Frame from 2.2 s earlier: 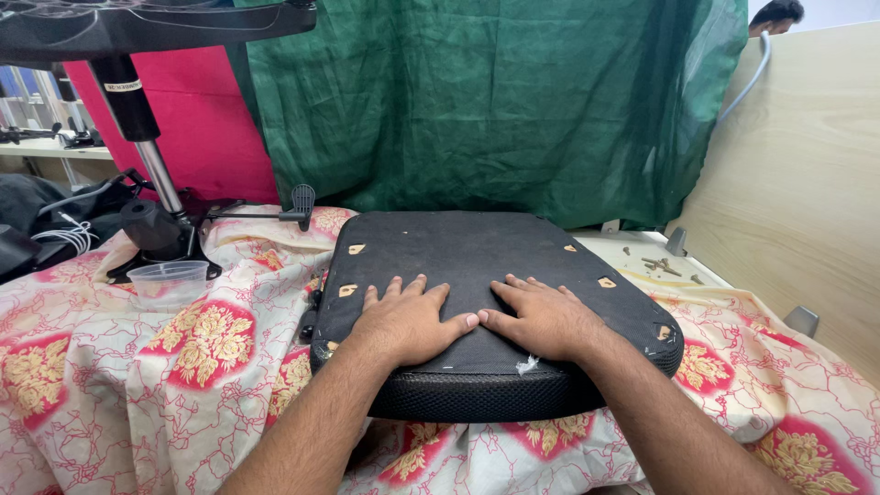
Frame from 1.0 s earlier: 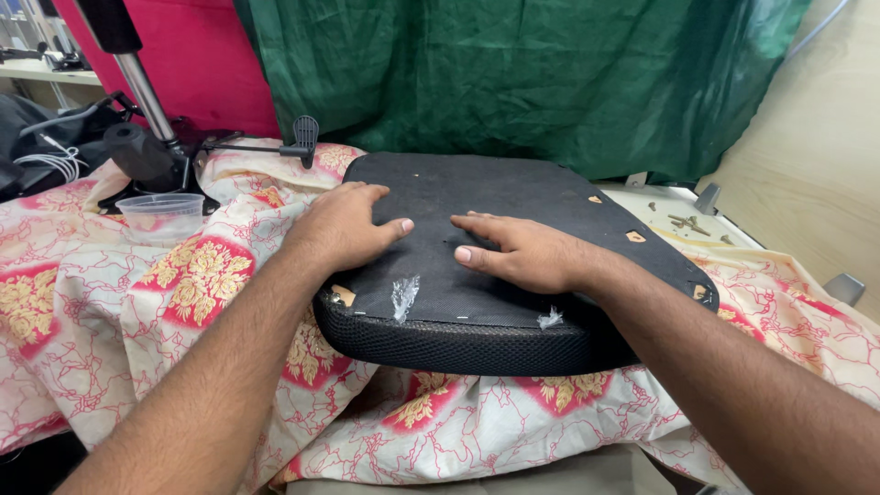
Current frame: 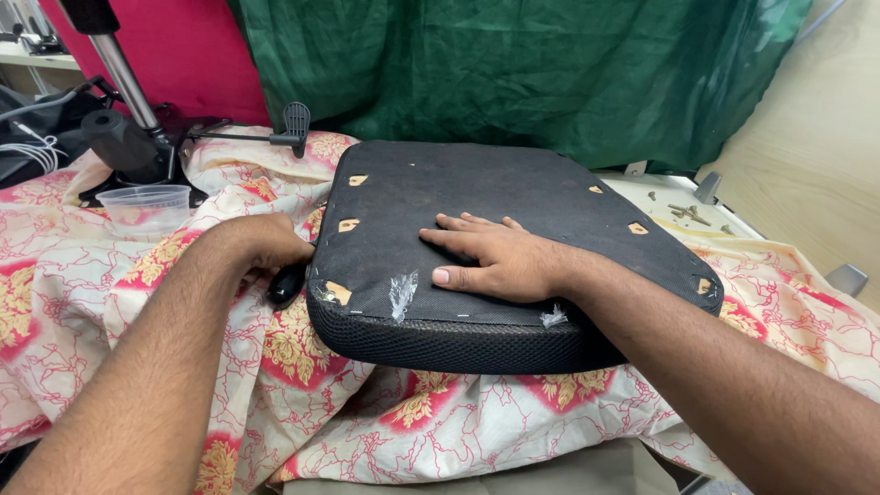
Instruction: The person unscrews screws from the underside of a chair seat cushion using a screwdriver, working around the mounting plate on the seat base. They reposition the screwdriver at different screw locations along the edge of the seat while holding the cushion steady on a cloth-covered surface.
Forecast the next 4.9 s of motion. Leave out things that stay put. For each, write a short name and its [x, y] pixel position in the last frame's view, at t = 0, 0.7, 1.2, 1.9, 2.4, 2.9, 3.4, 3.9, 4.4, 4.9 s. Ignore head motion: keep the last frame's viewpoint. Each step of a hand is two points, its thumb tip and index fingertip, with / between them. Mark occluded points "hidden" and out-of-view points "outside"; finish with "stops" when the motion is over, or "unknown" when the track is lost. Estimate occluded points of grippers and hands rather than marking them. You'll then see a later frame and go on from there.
black-handled screwdriver: [290, 276] [314, 162] [495, 134] [493, 167] [487, 175] stops
left hand: [318, 261]/[286, 275] [322, 182]/[284, 157] [486, 178]/[478, 142] [477, 204]/[487, 190] [479, 210]/[486, 197] [480, 210]/[487, 201] [481, 214]/[489, 201] [484, 213]/[489, 209] [482, 213]/[488, 210] [484, 202]/[472, 174]
right hand: [441, 278]/[430, 232] [453, 274]/[441, 216] [515, 214]/[515, 144] [693, 225]/[719, 222] [661, 212]/[692, 194] [627, 201]/[635, 196] [593, 214]/[601, 200] [600, 220]/[608, 201] [606, 218]/[614, 208] [576, 131]/[579, 127]

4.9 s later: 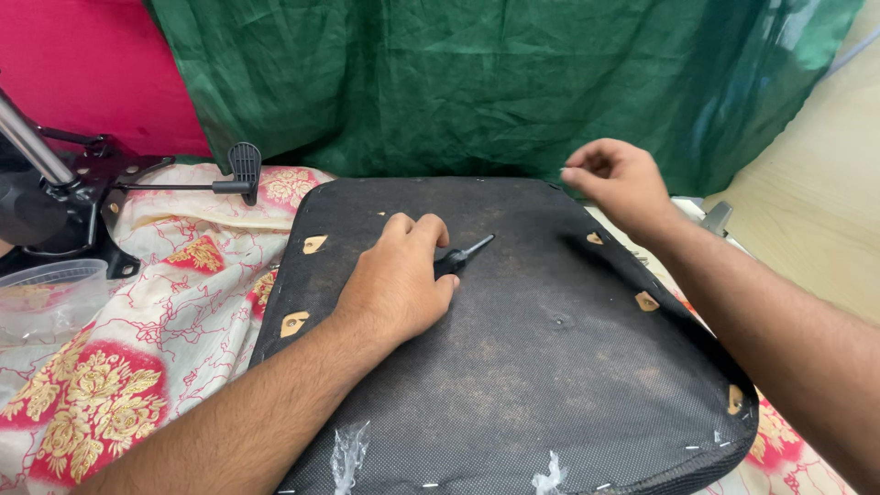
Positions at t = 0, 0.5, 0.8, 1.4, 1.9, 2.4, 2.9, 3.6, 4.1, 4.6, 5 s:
black-handled screwdriver: [451, 260] [449, 258] [447, 257] [445, 256] [426, 268] [415, 271] [417, 265] [406, 263] [395, 225] [321, 196] [320, 191]
small metal screw: hidden [435, 247] [424, 247] hidden hidden [320, 298] [281, 369] [289, 300] [306, 304] stops
left hand: [453, 282]/[438, 243] [441, 255]/[425, 242] [433, 250]/[424, 244] [428, 248]/[421, 243] [369, 268]/[381, 258] [320, 312]/[315, 299] [281, 389]/[287, 369] [290, 310]/[289, 290] [299, 310]/[300, 295] [301, 310]/[302, 291] [306, 303]/[304, 297]
right hand: [567, 174]/[570, 169] [433, 238]/[434, 245] [428, 238]/[430, 248] [438, 279]/[428, 256] [438, 279]/[420, 261] [439, 281]/[426, 261] [440, 284]/[413, 241] [440, 285]/[393, 222] [414, 254]/[388, 167] [324, 220]/[356, 84] [306, 168]/[331, 71]

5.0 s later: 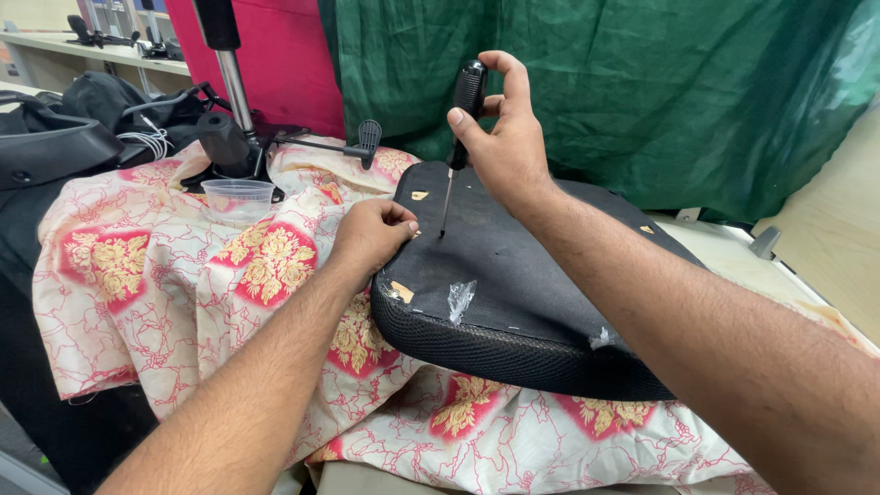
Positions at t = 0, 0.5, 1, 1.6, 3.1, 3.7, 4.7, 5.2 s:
black-handled screwdriver: [461, 135] [436, 121] [432, 121] [422, 119] [422, 118] [420, 119] stops
right hand: [456, 118]/[488, 57] [428, 96]/[469, 38] [425, 100]/[461, 42] [408, 76]/[413, 38] [431, 36]/[412, 44] [418, 49]/[421, 49] stops

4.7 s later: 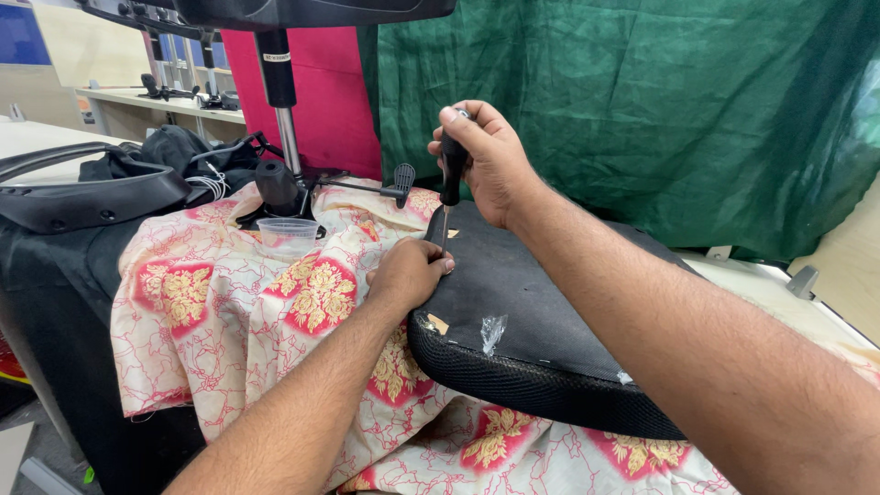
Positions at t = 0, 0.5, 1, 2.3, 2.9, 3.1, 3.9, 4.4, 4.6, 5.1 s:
right hand: [449, 113]/[453, 114] [448, 113]/[451, 114] [448, 115]/[455, 116] [455, 116]/[450, 114] [437, 126]/[449, 122] [459, 115]/[440, 116] [451, 120]/[457, 121] [456, 123]/[450, 116] [449, 125]/[440, 116] [446, 128]/[451, 124]

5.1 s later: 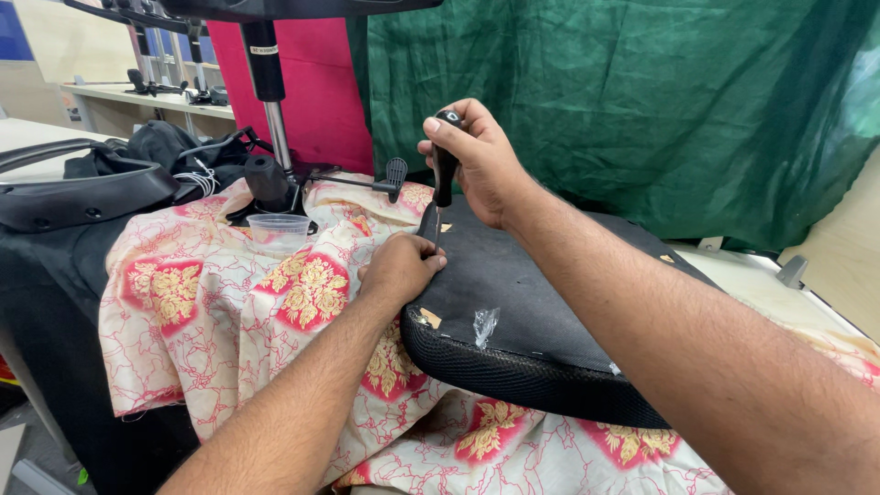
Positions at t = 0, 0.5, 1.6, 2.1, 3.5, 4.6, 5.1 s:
right hand: [435, 120]/[441, 116] [430, 124]/[438, 117] [443, 116]/[437, 114] [448, 113]/[437, 111] [442, 119]/[435, 112] [436, 172]/[431, 132] [443, 158]/[467, 124]

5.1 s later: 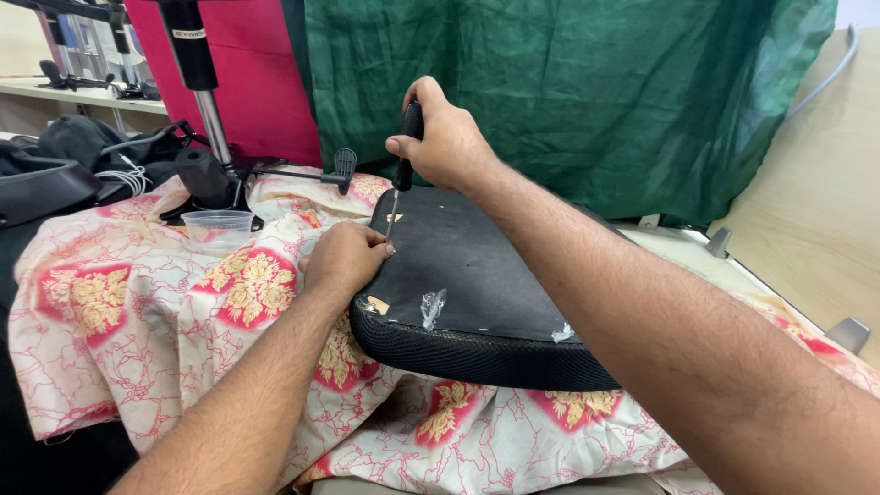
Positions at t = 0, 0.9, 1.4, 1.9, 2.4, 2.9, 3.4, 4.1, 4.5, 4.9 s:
black-handled screwdriver: [404, 165] [379, 164] [390, 162] [395, 167] [440, 148] [469, 213] [463, 219] stops
left hand: [391, 250]/[387, 246] [389, 247]/[384, 247] [381, 250]/[384, 244] [380, 253]/[385, 246] [362, 241]/[368, 229] [351, 220]/[370, 216] [361, 208]/[354, 213] [394, 208]/[393, 205] [402, 209]/[411, 194] [396, 208]/[396, 203]
right hand: [387, 141]/[410, 106] [366, 147]/[360, 110] [373, 144]/[386, 106] [380, 140]/[400, 108] [441, 126]/[466, 107] [476, 230]/[483, 208] [470, 235]/[476, 213] stops

